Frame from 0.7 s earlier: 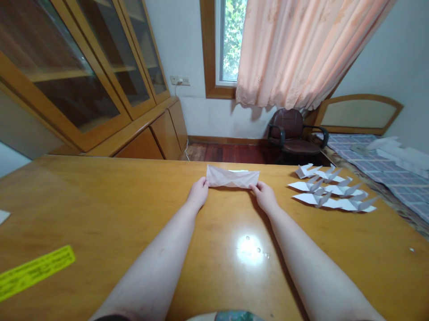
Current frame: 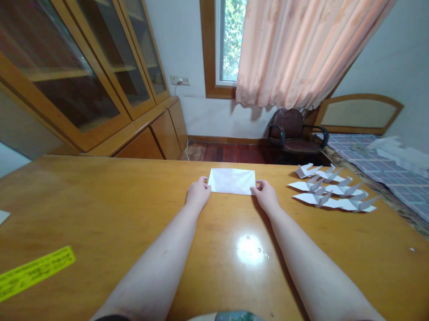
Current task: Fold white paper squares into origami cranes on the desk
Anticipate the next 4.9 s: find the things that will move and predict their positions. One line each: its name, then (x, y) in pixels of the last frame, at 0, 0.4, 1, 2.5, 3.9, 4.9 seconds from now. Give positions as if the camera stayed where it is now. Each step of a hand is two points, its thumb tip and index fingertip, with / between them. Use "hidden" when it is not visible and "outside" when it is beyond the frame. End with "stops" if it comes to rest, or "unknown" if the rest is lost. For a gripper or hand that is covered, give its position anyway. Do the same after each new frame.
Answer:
left hand: (209, 186)/(209, 181) (223, 193)/(227, 182) (236, 208)/(236, 192) (214, 188)/(211, 179) (225, 196)/(231, 196) (212, 187)/(215, 181)
right hand: (252, 187)/(255, 184) (250, 191)/(254, 182) (235, 201)/(234, 185) (246, 191)/(247, 184) (252, 187)/(250, 174) (252, 187)/(252, 183)

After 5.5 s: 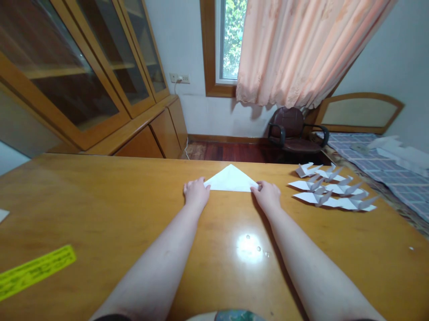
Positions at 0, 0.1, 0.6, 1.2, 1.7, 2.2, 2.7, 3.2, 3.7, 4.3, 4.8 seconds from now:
left hand: (209, 185)/(204, 180) (209, 185)/(203, 181) (231, 202)/(234, 187) stops
right hand: (253, 187)/(257, 184) (253, 187)/(257, 184) (251, 188)/(257, 185) (247, 188)/(254, 177) (229, 206)/(232, 188) (236, 200)/(254, 187) (237, 199)/(254, 188) (238, 198)/(254, 189) (233, 201)/(233, 188) (238, 196)/(252, 185) (239, 195)/(252, 184)

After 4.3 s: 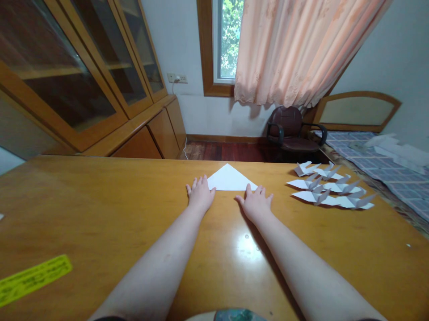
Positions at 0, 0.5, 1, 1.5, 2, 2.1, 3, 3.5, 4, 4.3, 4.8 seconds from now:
left hand: (214, 187)/(205, 176) (214, 188)/(209, 176) (213, 189)/(211, 176) (208, 184)/(210, 182) (224, 196)/(229, 195) (229, 200)/(232, 199) (214, 183)/(211, 187) (227, 197)/(228, 182) (228, 199)/(225, 184) (229, 200)/(226, 184) unknown

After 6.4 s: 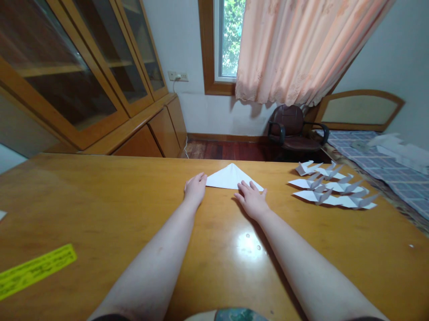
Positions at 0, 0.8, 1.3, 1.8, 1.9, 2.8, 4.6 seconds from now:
left hand: (205, 176)/(204, 174) (211, 184)/(216, 183) (209, 188)/(217, 186) (202, 185)/(200, 169) (203, 185)/(202, 170) (204, 182)/(209, 180) unknown
right hand: (235, 193)/(238, 185) (245, 186)/(259, 171) (244, 192)/(240, 184) (246, 187)/(243, 186) (246, 187)/(244, 187) (266, 181)/(262, 175) (233, 203)/(228, 194)

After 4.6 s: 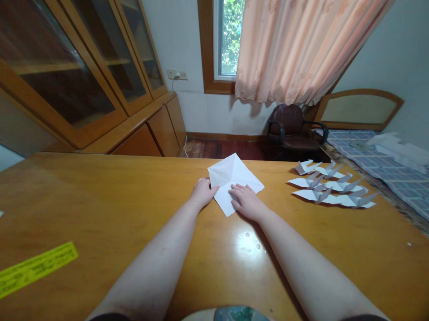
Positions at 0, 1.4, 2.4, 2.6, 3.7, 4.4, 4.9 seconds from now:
white paper square: (234, 180) (242, 184) (240, 182) (240, 182) (235, 189) (234, 188) (237, 192)
right hand: (233, 202)/(228, 193) (248, 182)/(242, 188) (240, 188)/(233, 188) (234, 195)/(232, 186) (230, 214)/(229, 189) (231, 202)/(230, 191) (231, 204)/(230, 189)

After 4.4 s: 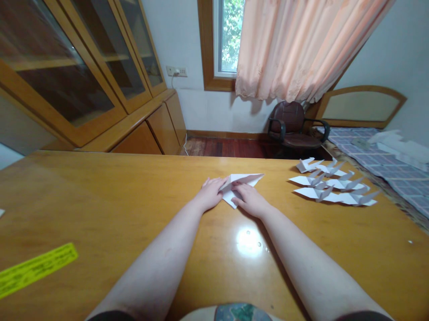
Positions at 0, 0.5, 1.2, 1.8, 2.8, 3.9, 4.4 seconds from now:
left hand: (221, 193)/(230, 179) (224, 193)/(230, 177) (220, 189)/(230, 182) (232, 200)/(232, 190) (230, 202)/(235, 189) (233, 203)/(229, 176) (233, 206)/(233, 183)
right hand: (232, 200)/(230, 189) (232, 202)/(231, 187) (239, 194)/(231, 191) (245, 186)/(246, 185) (242, 185)/(247, 193) (233, 197)/(227, 188) (236, 197)/(231, 192)

